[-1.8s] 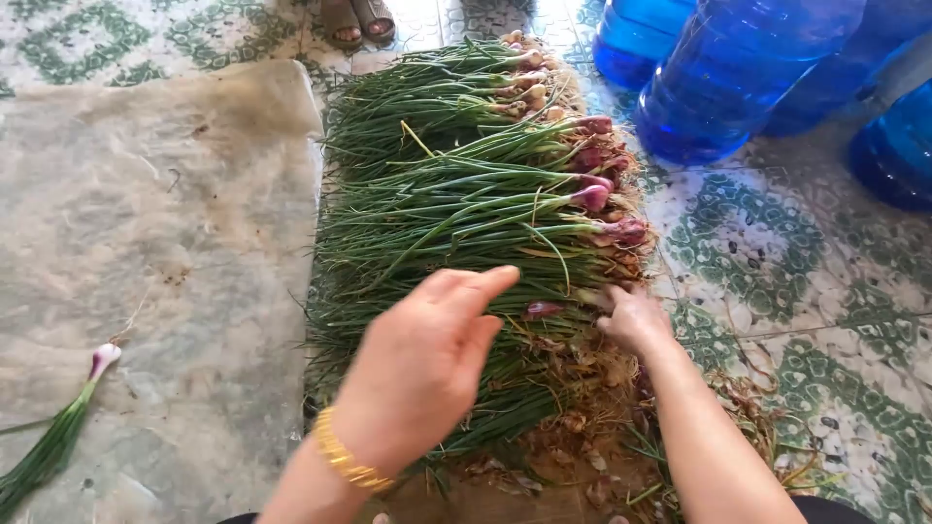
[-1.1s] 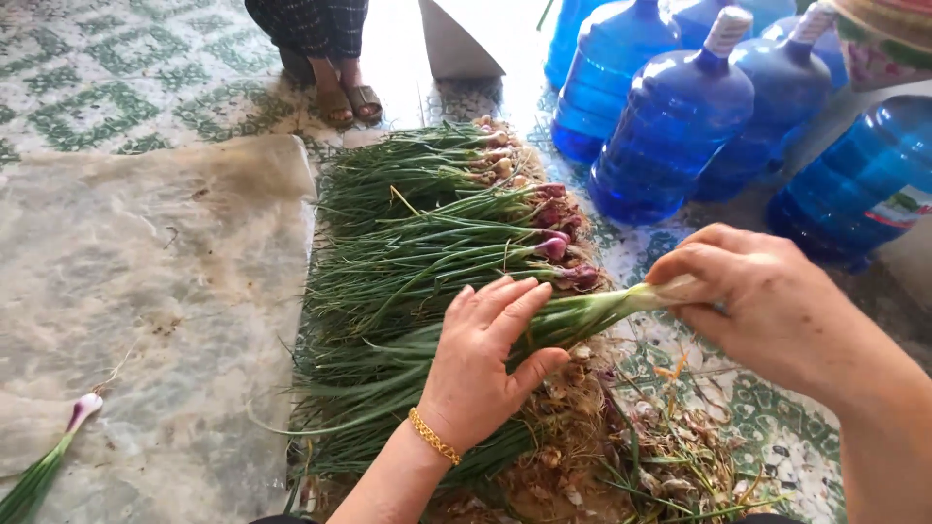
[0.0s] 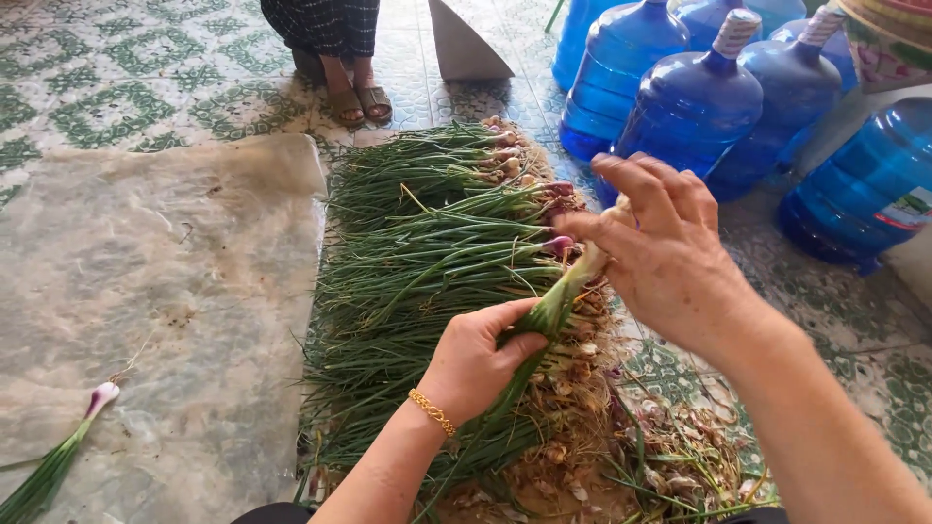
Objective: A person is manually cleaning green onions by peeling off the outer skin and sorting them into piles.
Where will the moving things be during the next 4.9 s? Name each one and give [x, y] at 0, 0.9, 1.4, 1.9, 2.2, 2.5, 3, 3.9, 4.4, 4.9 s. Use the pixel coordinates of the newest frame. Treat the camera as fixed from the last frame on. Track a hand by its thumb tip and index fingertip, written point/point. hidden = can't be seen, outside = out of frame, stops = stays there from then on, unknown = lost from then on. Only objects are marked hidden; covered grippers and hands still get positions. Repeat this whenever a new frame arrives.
white-bulbed green onion: [542, 323] [479, 315] [482, 307] [455, 307] [464, 325] [468, 303] [426, 306] [365, 298] [308, 270] [35, 314]
left hand: [542, 341]/[548, 304] [498, 308]/[500, 281] [501, 315]/[509, 292] [473, 310]/[487, 296] [482, 297]/[490, 284] [482, 293]/[492, 271] [476, 289]/[458, 252] [357, 241]/[341, 207] [264, 228]/[248, 191] outside
right hand: [611, 256]/[559, 233] [507, 324]/[509, 322] [599, 283]/[577, 286] [851, 257]/[786, 238] [631, 332]/[634, 336] [484, 328]/[488, 285] [479, 332]/[488, 312] [546, 323]/[539, 309] [512, 324]/[536, 248] [473, 453]/[461, 447]

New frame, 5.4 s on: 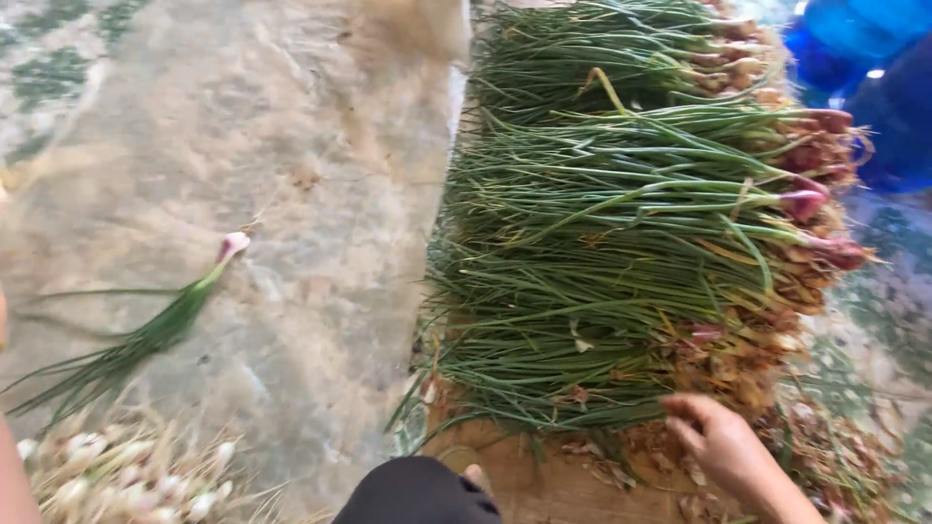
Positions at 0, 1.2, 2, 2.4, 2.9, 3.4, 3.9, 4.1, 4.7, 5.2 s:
purple-bulbed green onion: hidden [746, 228] outside [685, 349] [637, 304] [635, 293] [693, 331] [661, 305] [703, 387] [681, 359]
large round-bulbed green onion: hidden hidden outside [703, 411] [760, 420] stops
left hand: [80, 299]/[69, 266] [778, 298]/[832, 240] outside [727, 353]/[740, 316] [665, 305]/[668, 256] [665, 307]/[677, 257] [719, 348]/[736, 283] [683, 323]/[705, 266] [752, 368]/[755, 304] [710, 329]/[714, 285]
right hand: [669, 419]/[660, 401] [825, 255]/[852, 238] outside [766, 335]/[803, 275] [794, 288]/[801, 252] outside [759, 298]/[739, 317] [841, 306]/[814, 313] [790, 317]/[772, 322] outside/[907, 285]

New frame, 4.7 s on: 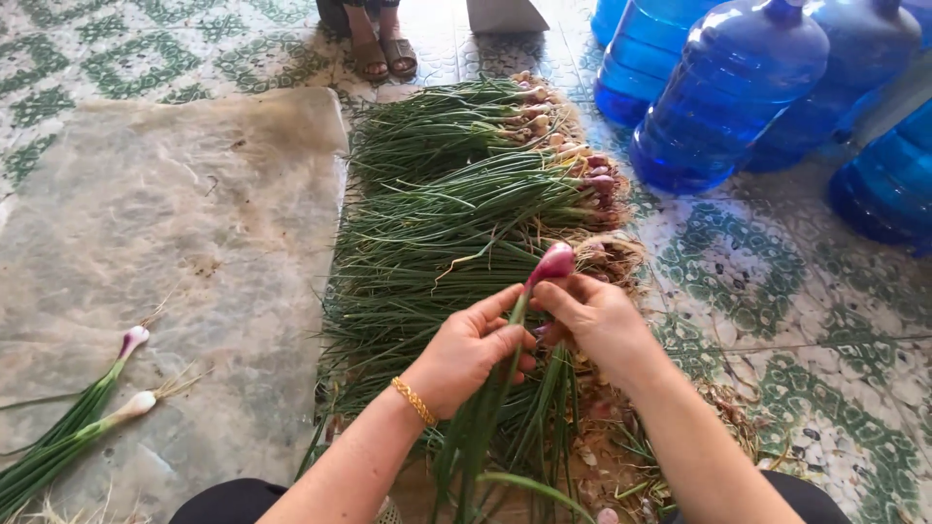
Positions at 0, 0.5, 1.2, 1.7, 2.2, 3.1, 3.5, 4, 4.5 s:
purple-bulbed green onion: [502, 357] [487, 339] [509, 346] [507, 348] [502, 349] [489, 362] [489, 359] [465, 359] [498, 341]
left hand: [526, 332]/[532, 286] [496, 310]/[506, 279] [522, 351]/[514, 284] [521, 348]/[510, 282] [518, 330]/[503, 289] [512, 297]/[505, 289] [518, 303]/[513, 279] [499, 313]/[507, 298] [510, 291]/[520, 269]
right hand: [540, 287]/[540, 295] [619, 237]/[608, 248] [534, 279]/[529, 292] [534, 279]/[536, 287] [542, 288]/[542, 296] [496, 301]/[506, 296] [523, 293]/[529, 301] [608, 253]/[610, 251] [593, 311]/[605, 287]

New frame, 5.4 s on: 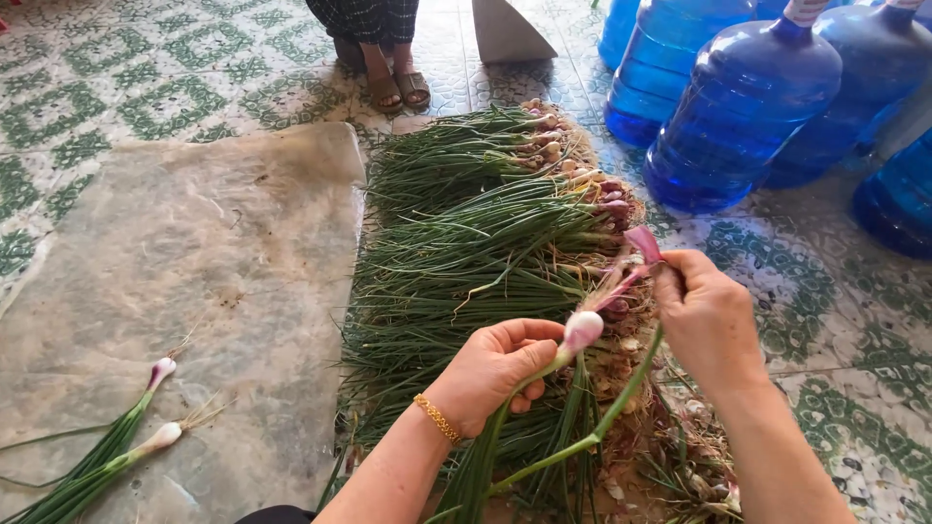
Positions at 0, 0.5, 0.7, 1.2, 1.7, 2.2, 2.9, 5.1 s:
purple-bulbed green onion: [502, 405] [455, 328] [397, 293] [155, 305] [103, 423] [85, 465] stops
large round-bulbed green onion: [577, 400] [577, 400] [577, 400] [577, 400] [593, 401] [544, 360] [558, 390] [494, 310]
left hand: [558, 348]/[563, 339] [448, 246]/[455, 229] [388, 217]/[381, 197] [119, 184]/[109, 163] unknown
right hand: [655, 271]/[642, 268] [847, 294]/[856, 327] [826, 304]/[829, 339] [660, 325]/[674, 342] [583, 367]/[611, 366] [556, 323]/[548, 318] [584, 339]/[572, 335] [786, 379]/[787, 405]

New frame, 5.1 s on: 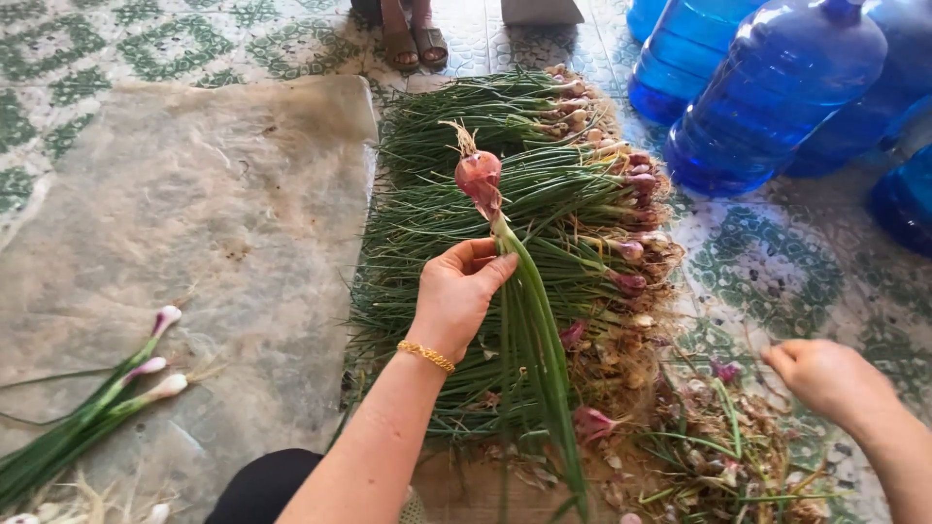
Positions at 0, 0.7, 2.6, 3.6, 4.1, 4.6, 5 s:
large round-bulbed green onion: [521, 277] [539, 290] [495, 309] [538, 328] [503, 312] [478, 293] [489, 258]
left hand: [516, 255]/[514, 248] [527, 262]/[535, 255] [499, 285]/[524, 276] [563, 314]/[550, 280] [526, 303]/[537, 287] [493, 261]/[513, 252] [481, 215]/[495, 188]
right hand: [800, 368]/[796, 393] [551, 298]/[550, 292] [694, 395]/[696, 380] [572, 283]/[573, 289] [626, 315]/[602, 316] [734, 334]/[765, 355] [480, 297]/[481, 254]

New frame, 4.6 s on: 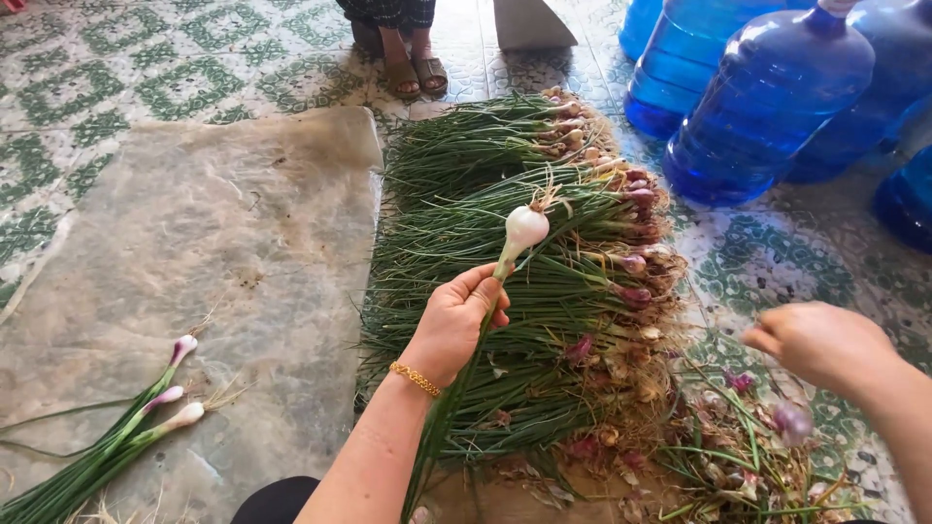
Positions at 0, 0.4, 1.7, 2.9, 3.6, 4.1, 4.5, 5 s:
large round-bulbed green onion: [481, 313] [490, 279] [102, 435] stops
slender purple-bulbed green onion: hidden hidden [563, 301] [576, 336] [544, 325] [515, 322] [558, 350] [527, 348]
left hand: [495, 282]/[513, 273] [480, 239]/[492, 213] [140, 403]/[137, 371] [603, 343]/[590, 297] [555, 319]/[562, 289] [521, 292]/[525, 267] [571, 333]/[560, 283] [545, 333]/[553, 303]
right hand: [736, 343]/[768, 363] [483, 317]/[483, 275] [641, 301]/[642, 289] [658, 305]/[684, 233] [624, 279]/[621, 295] [870, 256]/[868, 258] [572, 301]/[562, 295] [657, 270]/[654, 275]

